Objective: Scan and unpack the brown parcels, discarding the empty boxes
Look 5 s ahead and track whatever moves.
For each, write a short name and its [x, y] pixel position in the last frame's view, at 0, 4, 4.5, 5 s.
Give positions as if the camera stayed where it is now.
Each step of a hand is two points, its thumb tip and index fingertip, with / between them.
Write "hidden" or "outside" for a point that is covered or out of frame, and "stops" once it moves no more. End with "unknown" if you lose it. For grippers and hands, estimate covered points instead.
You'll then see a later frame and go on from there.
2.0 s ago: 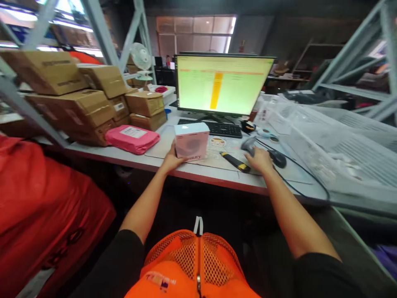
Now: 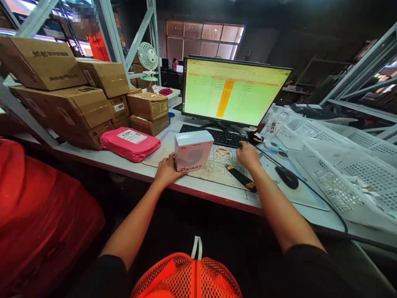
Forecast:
grey barcode scanner: hidden [230, 141] [229, 143] [226, 151]
pink plastic mailer bag: [130, 143] [209, 172] stops
left hand: [185, 171]/[176, 155] [210, 187]/[218, 179] [204, 189]/[217, 183] [204, 190]/[218, 183]

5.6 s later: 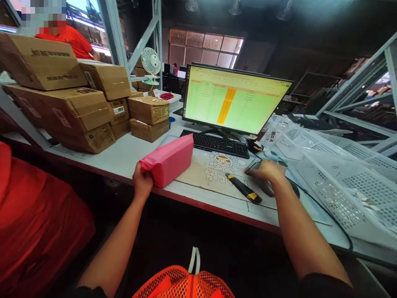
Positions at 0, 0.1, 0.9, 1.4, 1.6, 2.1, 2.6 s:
pink plastic mailer bag: [169, 161] [168, 161] [174, 162] [182, 163] [191, 169] [190, 170] [196, 174]
black and yellow utility knife: [244, 189] [244, 189] [244, 189] [233, 178] [196, 169] [239, 177] hidden
left hand: [150, 166]/[150, 168] [151, 169]/[150, 171] [155, 170]/[152, 166] [160, 159]/[160, 160] [164, 161]/[164, 163] [160, 166]/[158, 160] [193, 169]/[193, 172]
right hand: [251, 169]/[257, 163] [247, 161]/[250, 159] [225, 160]/[227, 158] [233, 181]/[227, 172] [203, 174]/[192, 161] [239, 182]/[234, 174] [210, 159]/[206, 153]

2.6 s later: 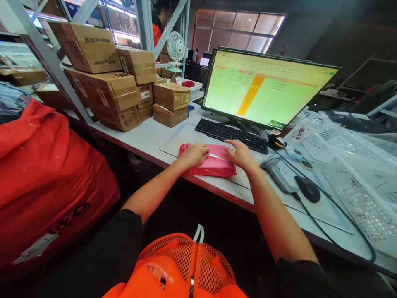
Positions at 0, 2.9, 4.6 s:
grey barcode scanner: [276, 172] [238, 176] [285, 171]
pink plastic mailer bag: [210, 161] hidden outside
flat white product box: hidden [211, 147] [205, 155]
left hand: [208, 156]/[207, 158] [204, 152]/[196, 143] [195, 157]/[189, 153]
right hand: [226, 148]/[222, 143] [243, 187]/[242, 182] [228, 153]/[227, 146]

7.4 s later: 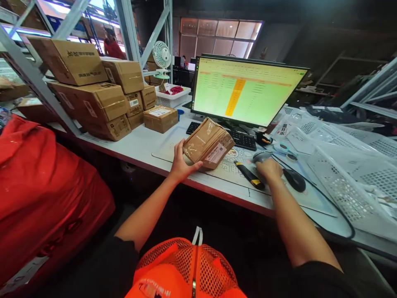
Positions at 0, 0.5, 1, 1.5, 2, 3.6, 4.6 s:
grey barcode scanner: [264, 160] [260, 183] [265, 165] hidden hidden hidden [269, 166]
black and yellow utility knife: [249, 175] [249, 175] [249, 175] [249, 175] [249, 175] [268, 188] hidden
taped brown cardboard parcel: [208, 144] [207, 144] [196, 152] [197, 149] [197, 148] hidden [212, 166]
left hand: [202, 163]/[184, 139] [204, 163]/[184, 137] [186, 168]/[172, 144] stops
right hand: [258, 163]/[266, 163] [252, 197]/[247, 187] [261, 169]/[268, 170] [240, 146]/[239, 147] [235, 142]/[236, 140] [257, 170]/[255, 167] [209, 149]/[203, 145]

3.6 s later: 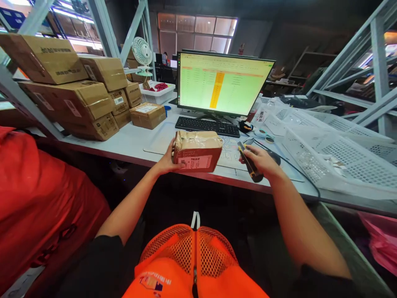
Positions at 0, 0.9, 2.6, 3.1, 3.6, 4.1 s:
black and yellow utility knife: [250, 164] hidden [221, 154] stops
taped brown cardboard parcel: hidden [204, 153] [194, 147] [193, 145] [190, 148] [179, 135]
white and pale blue product box: hidden hidden hidden [190, 136] [193, 137] [185, 128]
right hand: [239, 151]/[238, 149] [197, 136]/[192, 133] [193, 126]/[200, 133] [194, 126]/[200, 132] [194, 125]/[201, 130] [225, 139]/[217, 141]

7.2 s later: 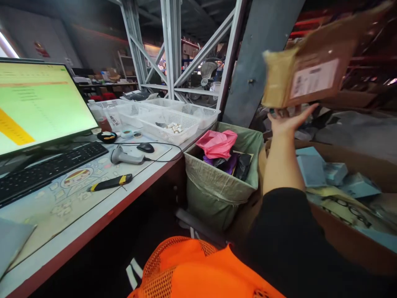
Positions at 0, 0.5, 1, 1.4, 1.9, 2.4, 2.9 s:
grey barcode scanner: [126, 156] [126, 156] [127, 155] [125, 155] [100, 171] [114, 153] hidden
white and pale blue product box: hidden hidden outside outside [19, 195] outside outside
right hand: [306, 110]/[288, 103] [213, 115]/[210, 118] [125, 153]/[123, 146] [121, 162]/[129, 153] [107, 177]/[102, 171] [116, 160]/[120, 155] [89, 165]/[83, 160]

